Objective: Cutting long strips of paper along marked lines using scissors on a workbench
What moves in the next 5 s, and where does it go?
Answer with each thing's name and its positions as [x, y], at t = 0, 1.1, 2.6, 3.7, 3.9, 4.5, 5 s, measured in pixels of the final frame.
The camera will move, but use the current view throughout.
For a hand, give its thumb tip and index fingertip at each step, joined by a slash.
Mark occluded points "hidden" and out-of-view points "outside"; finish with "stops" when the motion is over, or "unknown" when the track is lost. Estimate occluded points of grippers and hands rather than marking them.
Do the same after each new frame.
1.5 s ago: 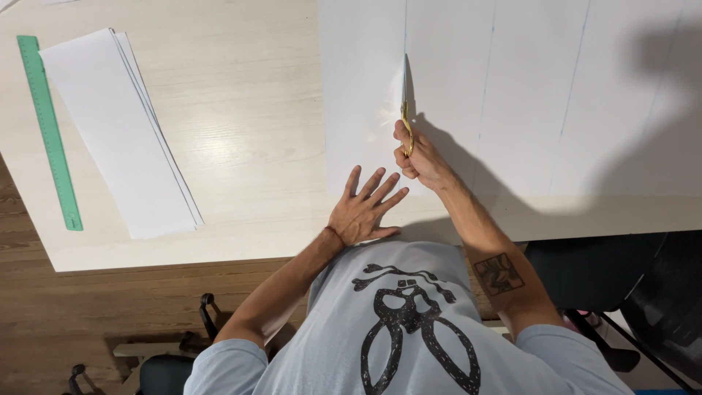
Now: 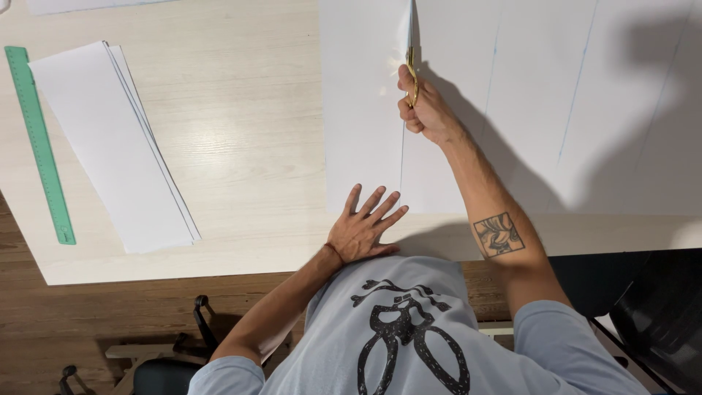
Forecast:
gold-handled scissors: [410, 53] [439, 193] [476, 247] [467, 240] [468, 238] [475, 224] [479, 220]
large white sheet with blue lines: [526, 108] [579, 128] [612, 195] [611, 195] [613, 193] [615, 187] [624, 187]
white paper strip: hidden [342, 155] [389, 228] stops
left hand: [399, 250]/[406, 207] [395, 253]/[403, 221] [480, 231]/[476, 228] [476, 236]/[473, 229] stops
right hand: [400, 66]/[408, 91] [454, 202]/[436, 217] [471, 260]/[462, 276] [465, 255]/[450, 270] [467, 253]/[451, 271] [476, 241]/[455, 249] [478, 234]/[457, 245]

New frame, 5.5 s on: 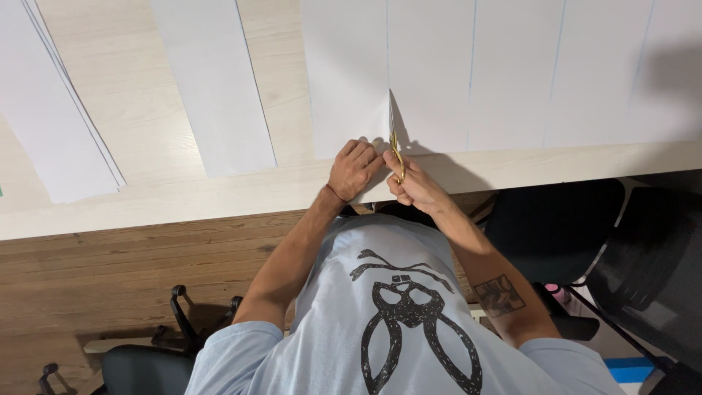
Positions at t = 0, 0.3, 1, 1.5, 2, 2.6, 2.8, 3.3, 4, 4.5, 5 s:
gold-handled scissors: [393, 137] [392, 127] [389, 113] [388, 95] [386, 74] [384, 42] [383, 31] [382, 8] outside outside outside
large white sheet with blue lines: [510, 72] [510, 69] [511, 60] [513, 48] [513, 41] [510, 41] [511, 41] [512, 42] [512, 42] [515, 38] [541, 48]
left hand: [384, 157]/[380, 161] [384, 158]/[378, 163] [399, 177]/[390, 153] [399, 184]/[394, 152] [383, 189]/[393, 149] [380, 187]/[394, 143] [380, 186]/[395, 142] [380, 186]/[395, 142] [383, 173]/[398, 142] [383, 180]/[399, 142] [383, 186]/[397, 138]
right hand: [387, 149]/[375, 165] [387, 141]/[375, 162] [383, 120]/[383, 147] [382, 103]/[380, 126] [380, 81]/[379, 105] [378, 49]/[379, 77] [376, 40]/[379, 68] [374, 16]/[380, 47] outside/[381, 18] outside outside

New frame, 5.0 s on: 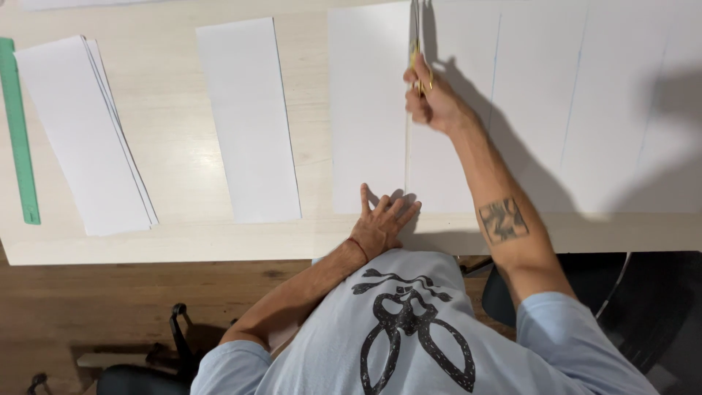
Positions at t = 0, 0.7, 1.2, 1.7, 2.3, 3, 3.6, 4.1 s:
gold-handled scissors: [417, 48] [482, 260] [495, 241] [496, 244] [486, 236] [490, 223] [486, 212] [483, 203]
large white sheet with blue lines: [554, 105] [554, 105] [554, 105] [551, 144] [549, 145] [549, 139] [542, 136] [537, 131]
white paper strip: [369, 110] [331, 197] stops
left hand: [403, 245]/[419, 202] [414, 222]/[416, 196] [481, 212]/[470, 189] [492, 216]/[489, 215] [489, 221]/[485, 218] [485, 220]/[479, 219] [479, 216]/[469, 220] [473, 215]/[463, 220]
right hand: [419, 54]/[412, 83] [487, 268]/[464, 282] [490, 258]/[497, 277] [488, 251]/[495, 290] [481, 249]/[473, 262] [493, 234]/[479, 250] [486, 223]/[472, 239] [479, 213]/[468, 227]

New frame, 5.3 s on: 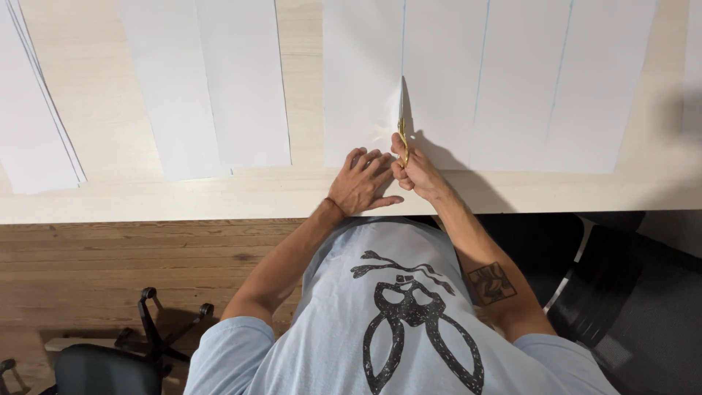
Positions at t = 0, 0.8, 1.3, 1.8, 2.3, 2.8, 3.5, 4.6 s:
gold-handled scissors: [401, 124] [401, 92] [399, 70] [399, 53] [398, 40] [400, 11] outside [417, 123]
large white sheet with blue lines: [480, 81] [479, 72] [478, 60] [478, 59] [477, 57] [477, 58] [484, 57] [522, 63]
white paper strip: hidden hidden hidden hidden hidden hidden [357, 43] [326, 63]
left hand: [401, 200]/[396, 169] [401, 199]/[400, 163] [399, 196]/[401, 160] [399, 195]/[400, 159] [398, 196]/[400, 160] [399, 196]/[401, 160] [398, 197]/[399, 156] [310, 130]/[294, 113]
right hand: [396, 130]/[394, 153] [395, 97]/[395, 122] [393, 75]/[395, 101] [391, 61]/[396, 87] [387, 46]/[393, 71] [391, 18]/[396, 47] outside/[398, 20] [423, 130]/[410, 148]

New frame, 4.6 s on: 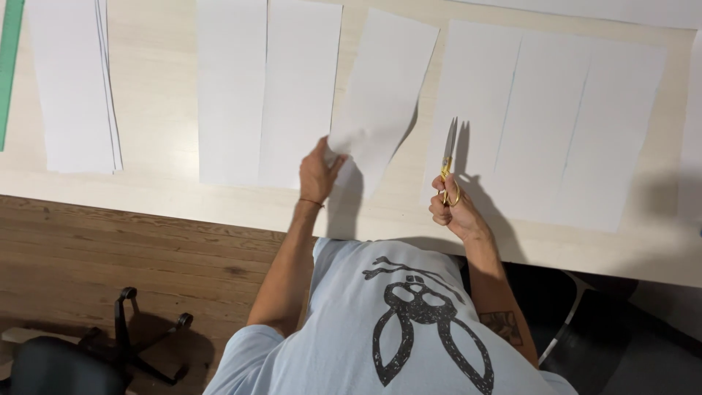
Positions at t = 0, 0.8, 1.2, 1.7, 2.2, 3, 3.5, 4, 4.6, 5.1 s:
gold-handled scissors: [448, 166] [423, 179] [430, 189] [486, 239] [501, 255] [493, 240] [494, 239] [495, 238] [495, 231] [496, 221]
large white sheet with blue lines: [541, 123] [541, 123] [541, 123] [541, 123] [541, 123] [538, 161] [539, 163] [539, 162] [537, 160] [539, 155]
white paper strip: [378, 101] [251, 100] [246, 100] [262, 117] stops
left hand: [347, 156]/[335, 138] [218, 151]/[202, 133] [241, 155]/[205, 133] [430, 194]/[428, 178] [492, 215]/[487, 205] [503, 217]/[500, 216] [505, 215]/[501, 215] [505, 215]/[500, 216] [500, 220]/[497, 217] [499, 219]/[497, 217]
right hand: [453, 173]/[437, 187] [426, 185]/[414, 199] [432, 198]/[420, 211] [492, 249]/[476, 264] [503, 266]/[494, 288] [491, 254]/[474, 273] [493, 253]/[475, 269] [491, 253]/[480, 268] [491, 246]/[475, 259] [496, 235]/[479, 248]

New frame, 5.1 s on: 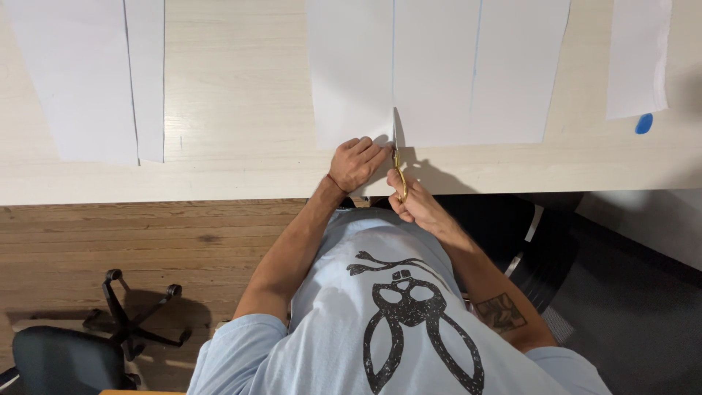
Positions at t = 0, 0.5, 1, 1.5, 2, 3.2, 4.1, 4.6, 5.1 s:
gold-handled scissors: [395, 155] [394, 142] [393, 135] [394, 129] [391, 110] [389, 55] [388, 16] outside outside
large white sheet with blue lines: [434, 68] [432, 62] [431, 57] [430, 52] [429, 46] [431, 25] [432, 21] [430, 11] [428, 18]
left hand: [384, 153]/[388, 150] [384, 154]/[384, 154] [386, 150]/[380, 154] [393, 170]/[387, 147] [392, 173]/[388, 146] [393, 169]/[393, 138] stops
right hand: [392, 171]/[383, 187] [392, 153]/[379, 176] [390, 146]/[379, 166] [390, 137]/[377, 159] [386, 118]/[382, 142] [379, 65]/[383, 88] [379, 26]/[382, 53] outside/[380, 30] outside/[377, 8]

